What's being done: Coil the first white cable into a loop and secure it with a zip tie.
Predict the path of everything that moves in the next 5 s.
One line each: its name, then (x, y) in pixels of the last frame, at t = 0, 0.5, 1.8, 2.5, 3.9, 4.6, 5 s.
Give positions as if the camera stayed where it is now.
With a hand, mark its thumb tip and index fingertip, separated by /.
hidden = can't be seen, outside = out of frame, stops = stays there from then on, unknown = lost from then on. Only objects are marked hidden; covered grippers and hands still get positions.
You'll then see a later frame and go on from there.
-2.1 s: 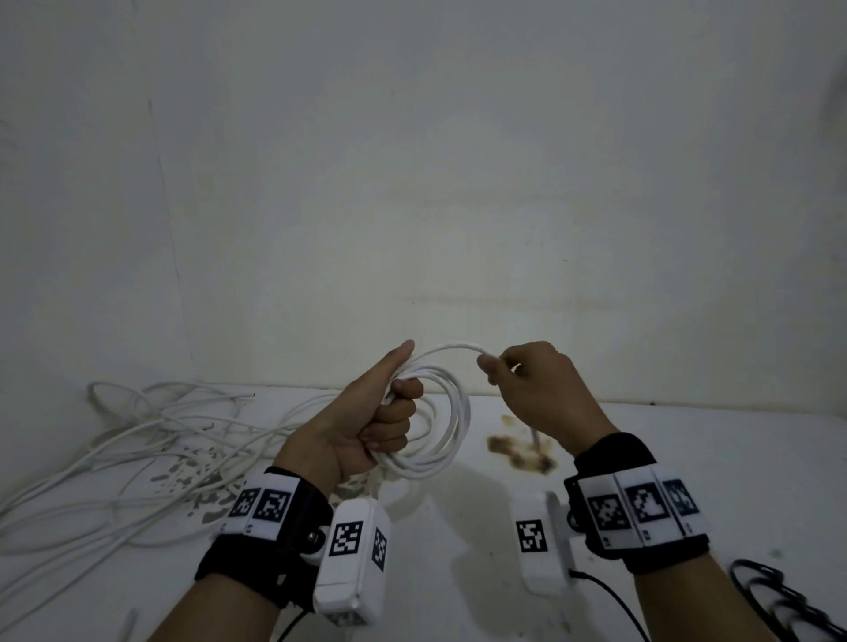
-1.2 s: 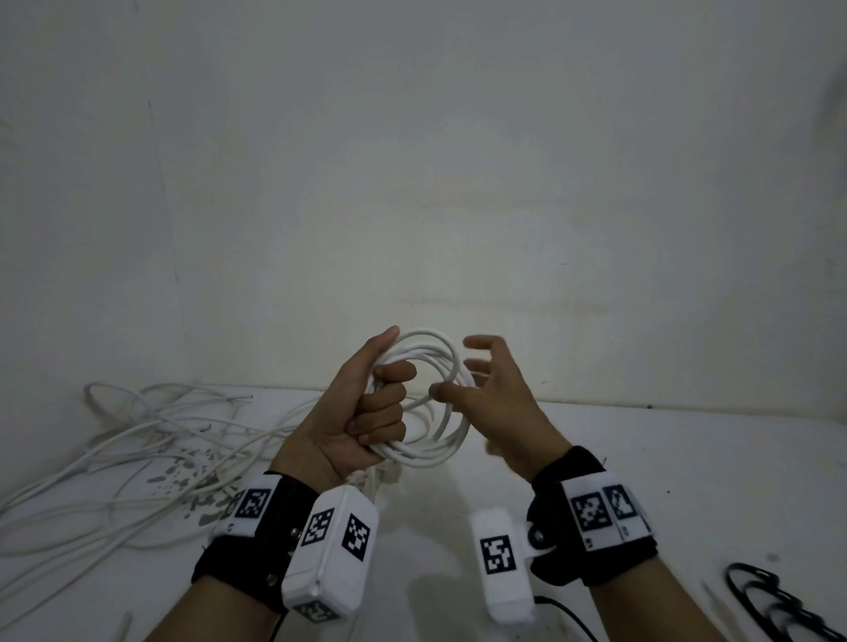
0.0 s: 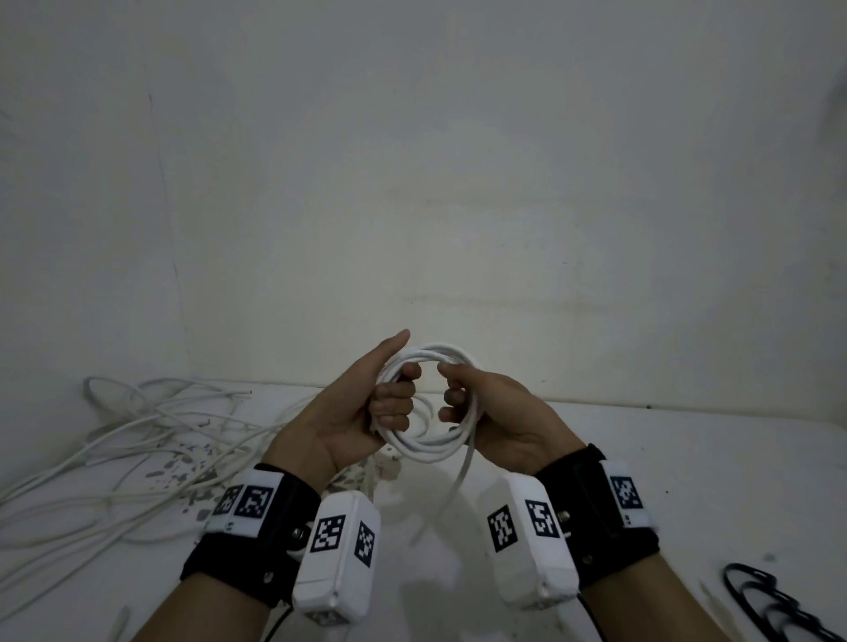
white cable: (427, 402) (438, 402) (394, 367) (408, 382) (426, 392) (432, 439) (449, 442)
left hand: (408, 333)/(408, 374) (414, 344)/(404, 386) (346, 336)/(374, 340) (379, 318)/(409, 342) (417, 351)/(420, 376) (421, 347)/(432, 410) (446, 367)/(424, 409)
right hand: (439, 367)/(450, 381) (461, 352)/(477, 376) (474, 390)/(451, 383) (411, 436)/(420, 422) (441, 352)/(478, 308) (431, 381)/(438, 396) (449, 384)/(447, 395)

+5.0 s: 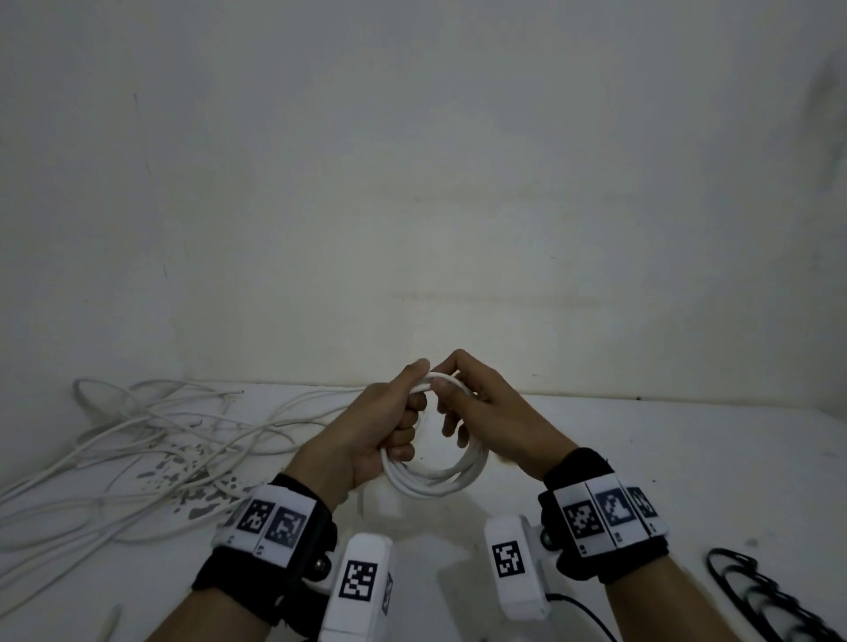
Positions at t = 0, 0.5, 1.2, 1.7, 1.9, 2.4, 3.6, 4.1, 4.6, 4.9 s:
white cable: (435, 436) (546, 466) (722, 525) (736, 534) (728, 534) (696, 533) (431, 435) (426, 438) (422, 441) (420, 442)
black zip tie: hidden hidden hidden outside outside (741, 479) (439, 367) (441, 370) (441, 380) (439, 384)
left hand: (432, 362)/(410, 403) (537, 393)/(519, 424) (700, 445)/(692, 477) (712, 452)/(705, 487) (704, 452)/(699, 488) (675, 447)/(671, 482) (427, 365)/(442, 374) (427, 366)/(440, 373) (428, 370)/(438, 374) (428, 374)/(438, 379)
right hand: (435, 379)/(433, 390) (667, 442)/(685, 479) outside outside (844, 618)/outside (728, 488)/(737, 491) (443, 354)/(444, 361) (449, 360)/(438, 341) (449, 365)/(439, 357) (445, 369)/(437, 359)

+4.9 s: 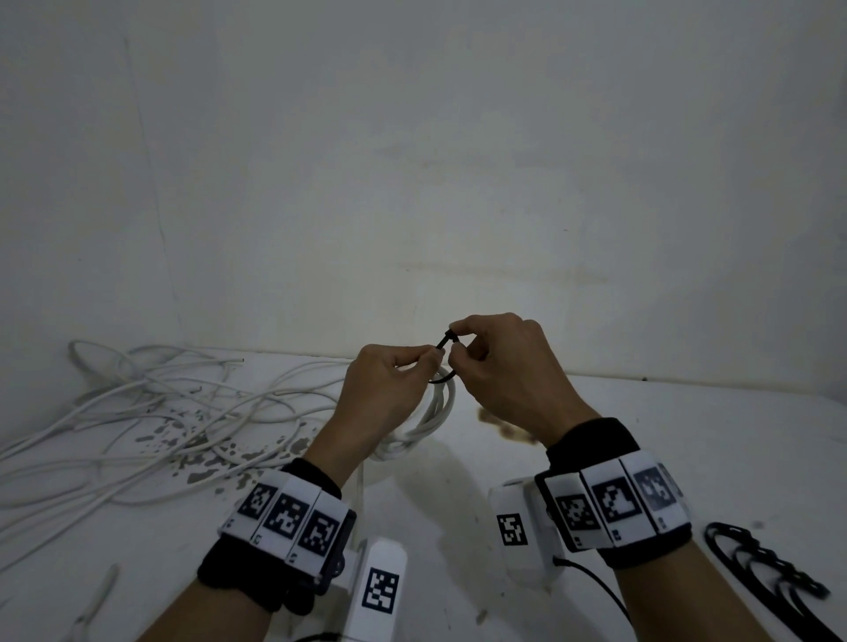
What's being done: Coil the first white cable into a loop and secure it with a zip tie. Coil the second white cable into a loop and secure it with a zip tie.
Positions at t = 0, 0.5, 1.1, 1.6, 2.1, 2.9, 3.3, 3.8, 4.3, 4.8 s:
white cable: (423, 414) (432, 404) (427, 411) (426, 404) (443, 420) (468, 362) (536, 383) (596, 386) (606, 379) (602, 381)
black zip tie: (446, 356) (454, 368) (442, 352) (440, 347) (462, 346) (459, 315) (525, 354) (584, 366) (592, 361) (587, 359)
left hand: (435, 345)/(445, 351) (448, 339)/(463, 354) (424, 329)/(429, 384) (408, 328)/(421, 386) (430, 340)/(451, 393) (417, 339)/(446, 367) (499, 387)/(508, 392) (564, 388)/(565, 399) (556, 380)/(554, 392) (416, 352)/(420, 363)
right hand: (453, 341)/(444, 330) (462, 334)/(460, 346) (455, 321)/(457, 333) (457, 300)/(459, 333) (488, 274)/(492, 313) (492, 389)/(493, 376) (554, 414)/(554, 409) (609, 403)/(619, 406) (622, 392)/(629, 397) (454, 417)/(456, 412)

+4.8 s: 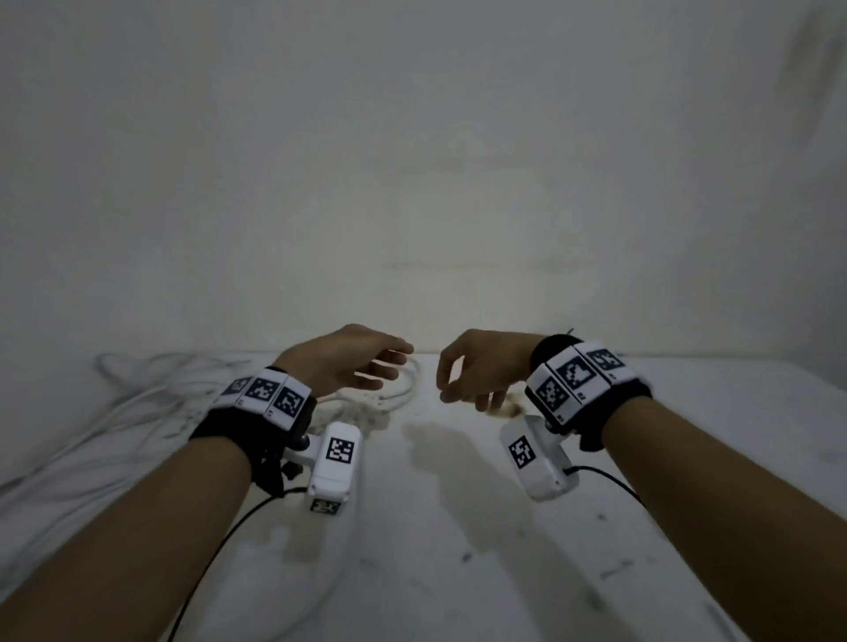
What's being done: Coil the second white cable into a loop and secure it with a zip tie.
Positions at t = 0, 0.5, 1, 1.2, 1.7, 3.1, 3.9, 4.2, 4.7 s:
white cable: hidden (218, 638) (237, 446) (257, 376) (181, 255) (338, 354) (443, 355) (425, 354) (418, 328)
left hand: (408, 345)/(412, 354) (190, 494)/(210, 485) (249, 457)/(254, 457) (255, 376)/(228, 413) outside (277, 294)/(277, 304) (416, 306)/(389, 339) (384, 298)/(374, 337) (369, 285)/(349, 330)
right hand: (442, 399)/(445, 394) (314, 624)/(292, 586) (239, 460)/(253, 463) (277, 405)/(294, 380) (333, 278)/(351, 290) (386, 387)/(405, 387) (440, 280)/(466, 281) (479, 276)/(481, 259) (477, 308)/(484, 291)

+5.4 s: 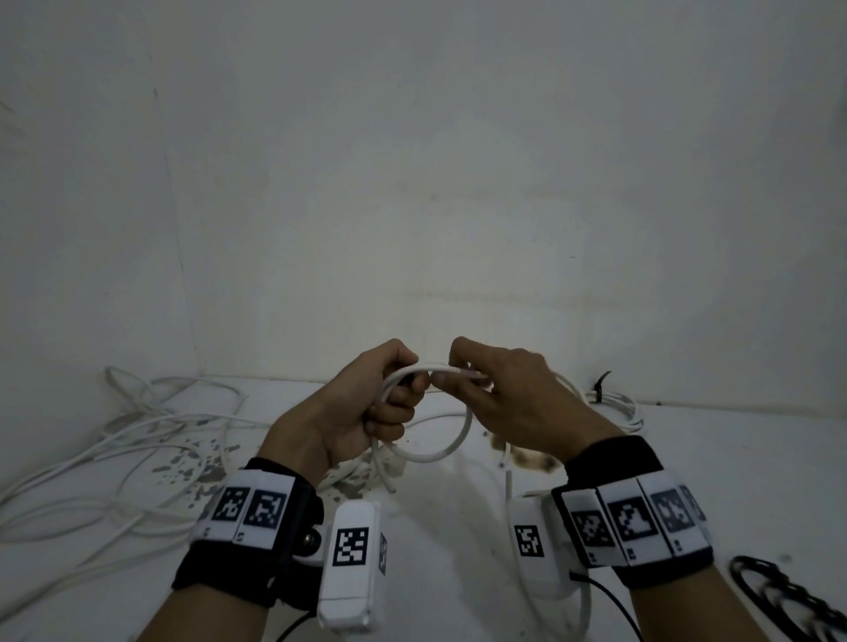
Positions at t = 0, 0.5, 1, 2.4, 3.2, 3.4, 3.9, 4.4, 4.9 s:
white cable: (427, 410) (414, 393) (421, 390) (429, 399) (439, 403) (433, 400) (410, 397) (373, 371) (374, 357)
left hand: (414, 362)/(415, 390) (415, 344)/(401, 371) (401, 308)/(443, 372) (415, 321)/(381, 366) (431, 326)/(393, 369) (426, 327)/(388, 366) (396, 332)/(359, 373) (327, 317)/(327, 346) (316, 323)/(337, 325)
right hand: (432, 373)/(462, 381) (442, 351)/(418, 340) (449, 338)/(450, 379) (463, 391)/(447, 384) (444, 374)/(454, 390) (450, 371)/(456, 374) (461, 385)/(484, 382) (489, 345)/(505, 365) (503, 324)/(508, 348)

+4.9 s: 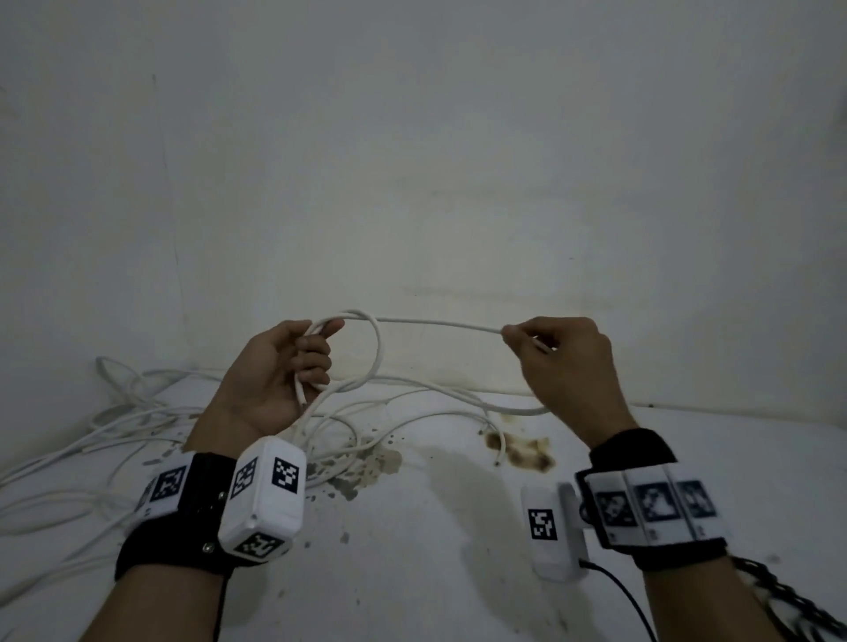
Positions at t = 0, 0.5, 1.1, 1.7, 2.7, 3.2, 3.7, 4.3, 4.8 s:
white cable: (375, 353) (350, 319) (360, 345) (423, 381) (433, 355) (424, 354) (437, 355) (462, 359) (459, 361)
left hand: (317, 317)/(337, 320) (281, 313)/(291, 314) (337, 307)/(358, 310) (420, 323)/(430, 364) (392, 312)/(398, 360) (386, 314)/(384, 362) (389, 311)/(378, 356) (415, 310)/(406, 359) (400, 306)/(405, 357)
right hand: (504, 323)/(509, 347) (490, 334)/(474, 351) (389, 387)/(385, 398) (439, 326)/(474, 340) (494, 289)/(495, 298) (487, 300)/(488, 300) (538, 307)/(525, 290) (544, 332)/(542, 329) (517, 343)/(505, 350)

